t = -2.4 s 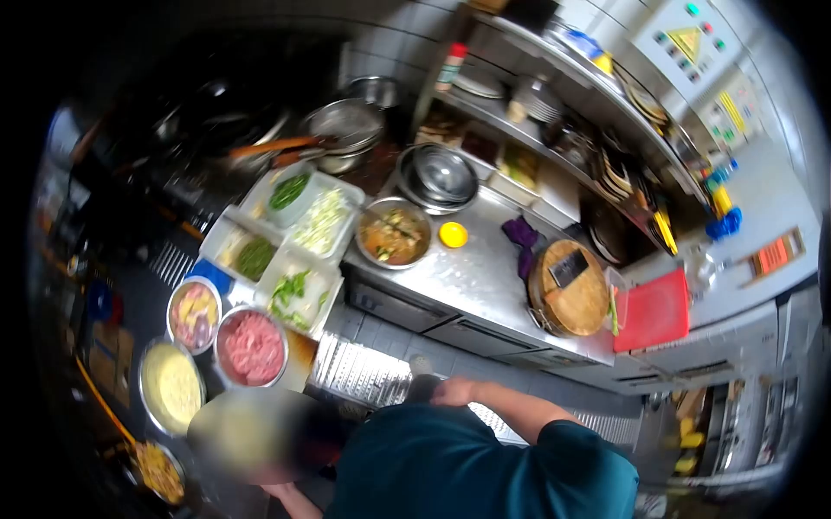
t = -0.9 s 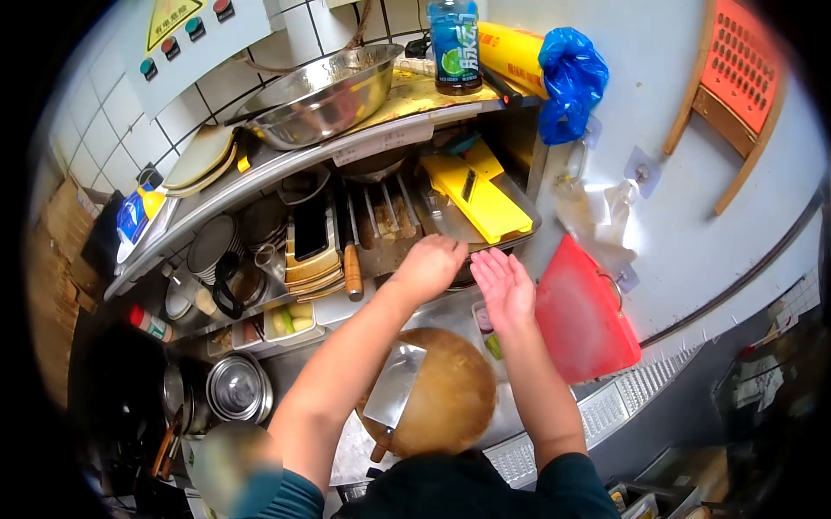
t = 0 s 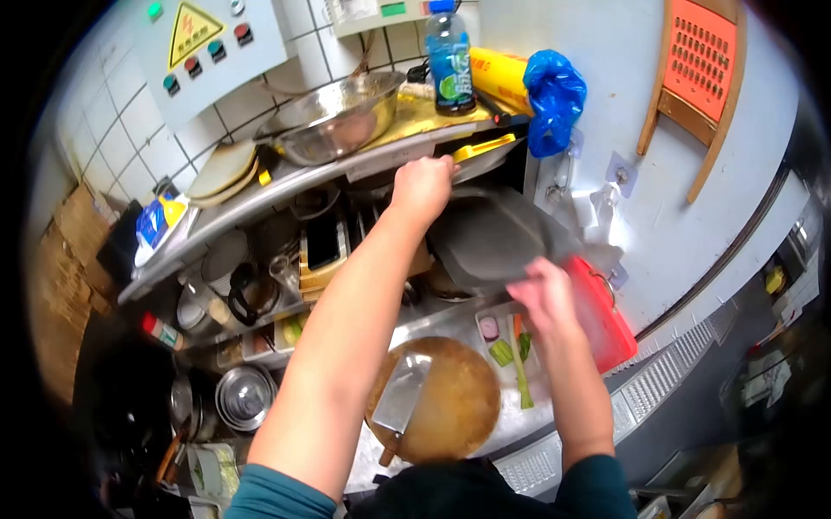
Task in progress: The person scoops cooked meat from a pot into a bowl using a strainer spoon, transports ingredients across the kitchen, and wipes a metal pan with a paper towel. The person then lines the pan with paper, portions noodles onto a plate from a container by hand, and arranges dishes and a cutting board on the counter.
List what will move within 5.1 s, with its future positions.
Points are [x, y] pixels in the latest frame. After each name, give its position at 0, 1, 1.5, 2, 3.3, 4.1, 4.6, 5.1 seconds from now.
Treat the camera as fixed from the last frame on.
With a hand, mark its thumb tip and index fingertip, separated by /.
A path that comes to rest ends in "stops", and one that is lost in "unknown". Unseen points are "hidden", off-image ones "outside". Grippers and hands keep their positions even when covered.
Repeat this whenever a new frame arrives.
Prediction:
rectangular metal pan: [500, 240] [421, 440] [407, 438] [400, 428] [425, 401] [411, 393] stops
cleaver with wooden handle: [401, 397] [372, 409] [325, 401] stops
tray holding a yellow slicer: [478, 154] [458, 219] stops
white plate with blue tissue pack and yellow funnel: [158, 228] [158, 228] [158, 228] [158, 228] [158, 228] [159, 223] [206, 149] [230, 145]
left hand: [456, 168]/[443, 176] [364, 470]/[358, 449] [348, 444]/[331, 430] [378, 437]/[388, 432] [430, 447]/[430, 443] [146, 256]/[146, 256] [173, 191]/[173, 190] [165, 212]/[162, 200]
right hand: [532, 262]/[524, 265] [447, 484]/[422, 461] [432, 479]/[406, 456] [400, 517]/[394, 488] [454, 428]/[465, 406] [449, 402]/[434, 380] [444, 396]/[433, 372] [464, 407]/[463, 380]

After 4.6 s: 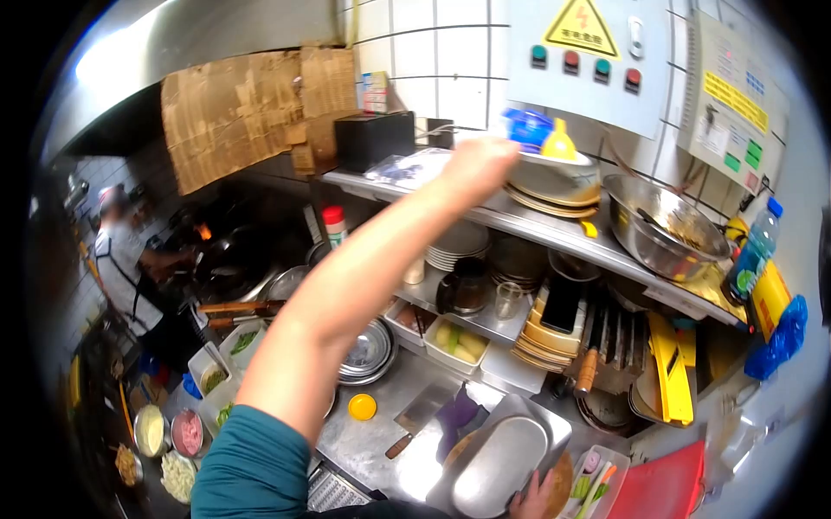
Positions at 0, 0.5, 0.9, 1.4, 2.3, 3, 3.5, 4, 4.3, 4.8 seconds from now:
white plate with blue tissue pack and yellow funnel: [539, 145] [555, 159] stops
clear plastic bag of paper liners: [413, 169] [413, 169] [447, 180] [437, 177] [345, 189] [346, 190] [339, 184] [382, 183] [379, 187] [395, 179]
left hand: [507, 159]/[507, 158] [462, 160]/[462, 145] [450, 177]/[452, 167] [464, 178]/[474, 174] [397, 227]/[400, 204] [375, 236]/[375, 230] [380, 245]/[381, 234] [366, 244]/[365, 232] [363, 336]/[362, 321] [349, 459]/[353, 451]
right hand: [531, 492]/[544, 470] [537, 512]/[560, 493] [538, 505]/[560, 488] [535, 503]/[556, 486] [421, 215]/[431, 177] [412, 214]/[422, 213] [386, 188]/[387, 176] [407, 198]/[406, 165] [404, 193]/[399, 172] [410, 182]/[422, 179]

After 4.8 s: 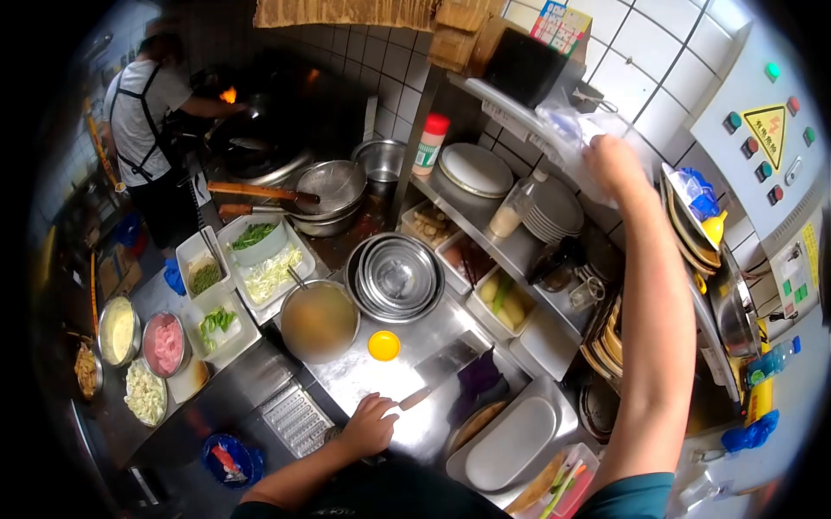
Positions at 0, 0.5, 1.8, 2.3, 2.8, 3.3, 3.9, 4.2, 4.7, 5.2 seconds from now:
clear plastic bag of paper liners: [584, 143] [578, 132] [581, 127] [576, 162] [591, 187] stops
white paper sheet with blue flowers: hidden hidden hidden hidden [480, 382] [475, 454] [427, 433] [463, 412] [538, 365] [536, 366]
left hand: [390, 425]/[397, 417] [375, 434]/[379, 426] [374, 439]/[379, 433] [375, 442]/[379, 436] [387, 415]/[424, 379] [454, 472]/[456, 455] [408, 444]/[410, 437] [418, 436]/[420, 426] [414, 432]/[414, 421] [532, 297]/[549, 264]
right hand: [588, 150]/[595, 153] [598, 141]/[607, 146] [601, 144]/[603, 143] [595, 147]/[599, 140] [455, 444]/[458, 433] [459, 497]/[464, 489] [484, 446]/[482, 439] [518, 423]/[521, 418] [574, 378]/[575, 376] [644, 359]/[656, 347]

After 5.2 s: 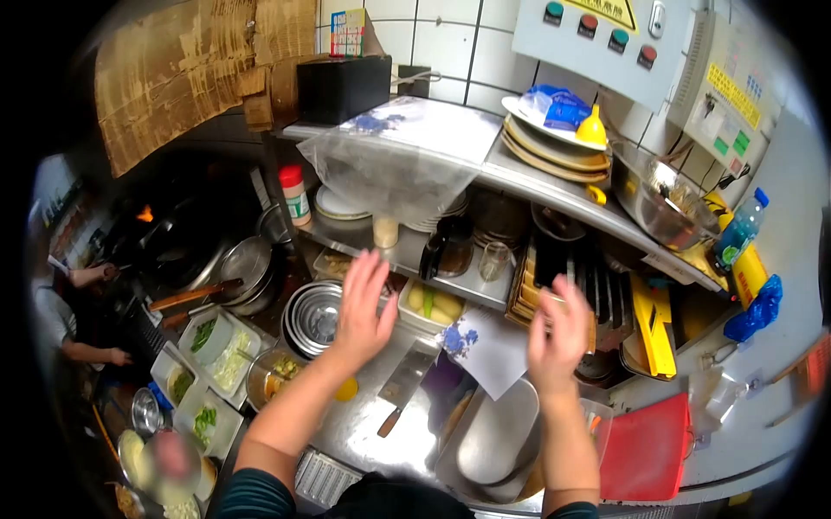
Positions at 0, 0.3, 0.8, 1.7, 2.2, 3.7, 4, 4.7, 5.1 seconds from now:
white plate with blue tissue pack and yellow funnel: [556, 119] [547, 111] [486, 91] [429, 116] [429, 116] hidden hidden hidden hidden
clear plastic bag of paper liners: [409, 149] [406, 112] [411, 123] [377, 120] [377, 120] hidden hidden hidden hidden
white paper towel: hidden hidden hidden hidden hidden [508, 338] [489, 442] [532, 406] [522, 390]
left hand: [392, 297]/[386, 262] [429, 138]/[427, 103] [434, 129]/[426, 118] [311, 379]/[309, 373] [314, 400]/[314, 394] [359, 430]/[359, 420] [427, 450]/[427, 430] [455, 457]/[458, 440] [458, 458]/[461, 440]
right hand: [544, 309]/[546, 292] [571, 143]/[570, 137] [506, 121]/[505, 121] [429, 80]/[431, 84] [440, 93]/[434, 98] [516, 356]/[516, 346] [495, 450]/[498, 436] [541, 410]/[540, 406] [501, 404]/[501, 390]

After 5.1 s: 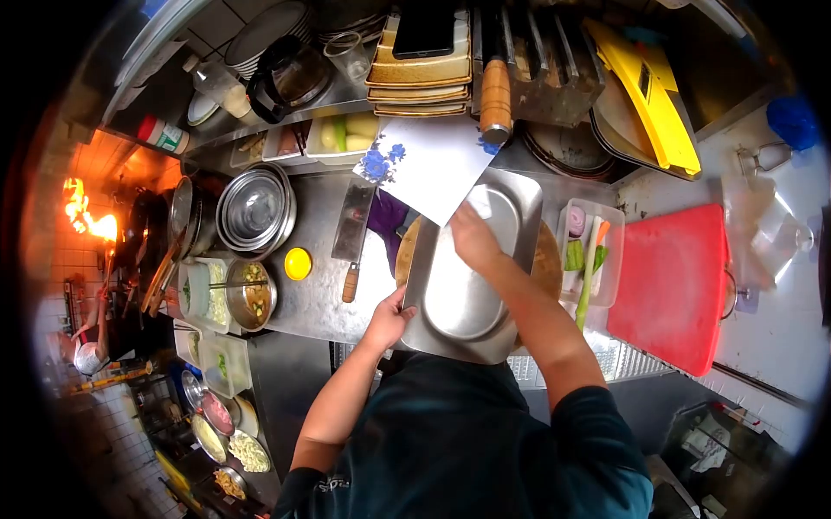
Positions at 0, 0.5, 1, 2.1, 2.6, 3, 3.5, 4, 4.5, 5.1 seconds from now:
white paper sheet with blue flowers: [430, 163] [430, 163] [430, 163] [430, 163] [430, 163] [430, 163] [433, 155] [481, 274] [468, 266] [475, 262]
white paper towel: [476, 202] [495, 254] [512, 306] [441, 295] [514, 281] [523, 259] [549, 332] [554, 331] [538, 315] [538, 316]
left hand: [416, 311]/[417, 285] [413, 312]/[411, 295] [414, 311]/[413, 295] [410, 305]/[416, 297] [411, 310]/[416, 301] [412, 310]/[416, 305] [435, 220]/[441, 193] [431, 321]/[449, 304] [451, 336]/[464, 319] [469, 337]/[468, 308]
right hand: [453, 228]/[447, 209] [488, 246]/[500, 212] [477, 338]/[495, 306] [427, 338]/[424, 308] [510, 322]/[510, 313] [534, 277]/[525, 268] [555, 327]/[549, 327] [548, 329]/[557, 311] [541, 295]/[547, 293] [545, 290]/[549, 291]

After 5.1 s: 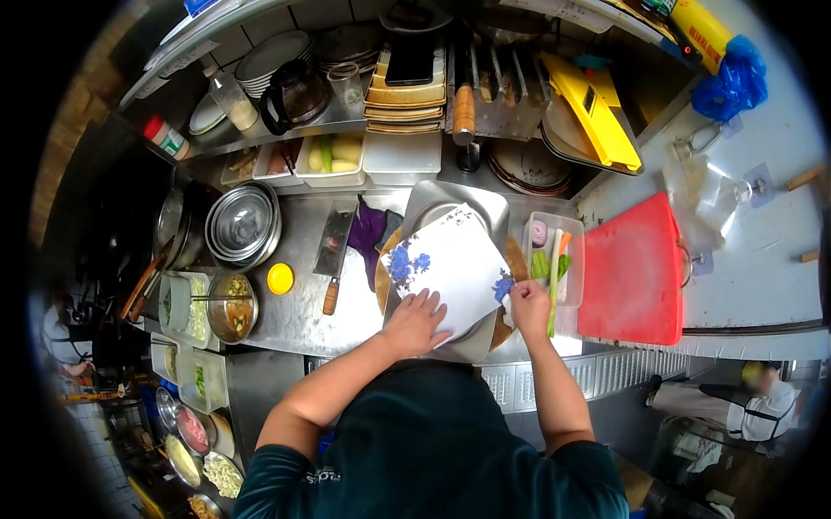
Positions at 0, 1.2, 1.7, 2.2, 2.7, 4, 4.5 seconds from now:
rectangular metal pan: [448, 266] [443, 277] [331, 297] [228, 312] [222, 243] [228, 235] [228, 235]
white paper sheet with blue flowers: [448, 272] [448, 275] [343, 297] [244, 308] [231, 242] [237, 231] [237, 231]
white paper towel: [509, 311] [486, 338] [415, 346] [423, 365] [431, 383] [416, 354] [263, 389]
metal tongs: [221, 297] [221, 297] [221, 297] [221, 297] [221, 297] [203, 301] hidden
left hand: [447, 332]/[444, 306] [395, 331]/[390, 311] [329, 381]/[316, 356] [251, 380]/[241, 361] [240, 289]/[230, 280] [199, 294]/[195, 296] [267, 398]/[264, 390]
right hand: [514, 287]/[517, 288] [480, 325]/[478, 314] [399, 326]/[392, 315] [290, 326]/[291, 309] [424, 356]/[431, 343] [424, 355]/[426, 340] [264, 389]/[261, 384]

